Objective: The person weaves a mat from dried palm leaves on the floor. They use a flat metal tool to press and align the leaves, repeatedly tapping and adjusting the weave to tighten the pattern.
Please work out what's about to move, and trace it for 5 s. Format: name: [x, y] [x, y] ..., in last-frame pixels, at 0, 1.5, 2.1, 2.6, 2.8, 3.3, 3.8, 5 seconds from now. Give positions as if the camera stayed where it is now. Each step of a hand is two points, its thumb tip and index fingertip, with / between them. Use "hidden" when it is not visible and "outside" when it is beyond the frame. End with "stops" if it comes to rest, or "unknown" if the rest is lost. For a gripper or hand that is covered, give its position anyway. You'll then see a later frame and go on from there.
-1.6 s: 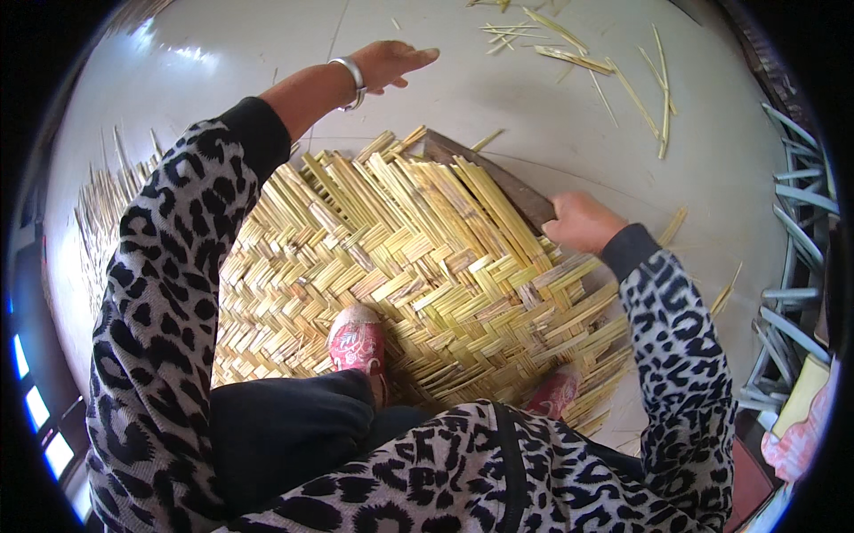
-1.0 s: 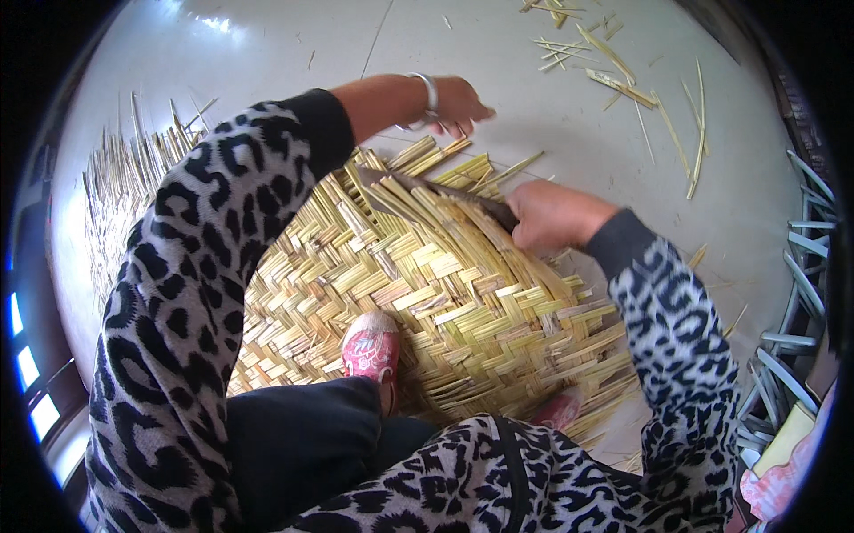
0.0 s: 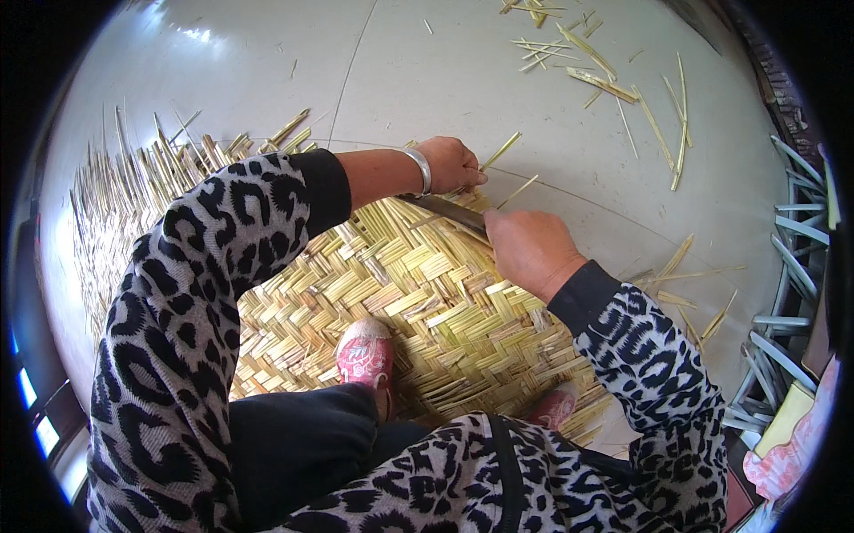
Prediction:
flat metal cleaver: [447, 212] [408, 213] [396, 207] [412, 218] stops
thin palm leaf strip: [500, 151] [455, 147] hidden hidden hidden hidden hidden hidden
bunch of short palm leaf ends: [437, 167] [437, 167] [437, 167] [452, 169] [452, 169] [458, 162] [451, 168] [453, 158]
left hand: [481, 185]/[464, 187] [464, 194]/[447, 195] outside/[474, 5] [437, 176]/[436, 157] [437, 168]/[437, 156] [433, 188]/[430, 177] [453, 181]/[435, 191] [451, 168]/[439, 168]
right hand: [501, 237]/[504, 236] [466, 242]/[470, 239] [465, 234]/[467, 231] [466, 249]/[468, 248] [461, 247]/[467, 245] [458, 250]/[466, 248] [455, 238]/[461, 237] [444, 235]/[446, 228]

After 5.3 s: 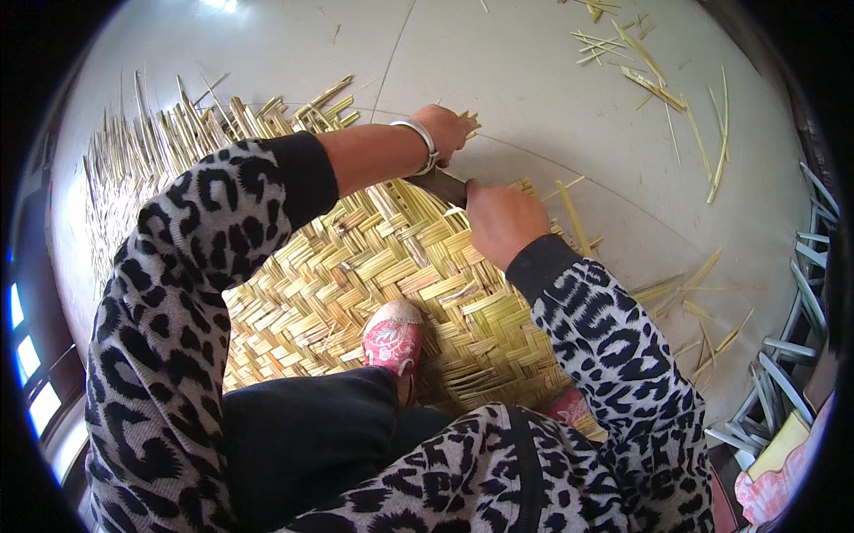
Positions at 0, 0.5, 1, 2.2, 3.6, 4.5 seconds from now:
flat metal cleaver: [439, 185] [443, 130] [420, 168] [415, 175] [409, 243] [414, 230]
bunch of short palm leaf ends: [468, 124] outside outside stops
small bunch of palm leaf ends: hidden hidden [454, 146] [465, 131] outside outside
left hand: [457, 147]/[459, 130] [410, 27]/[369, 7] [473, 138]/[436, 141] [459, 144]/[443, 154] [300, 390]/[298, 391] [322, 407]/[323, 407]
right hand: [481, 207]/[484, 206] [513, 193]/[523, 186] [492, 204]/[491, 200] [473, 200]/[474, 199] [482, 277]/[485, 269] [487, 266]/[485, 245]

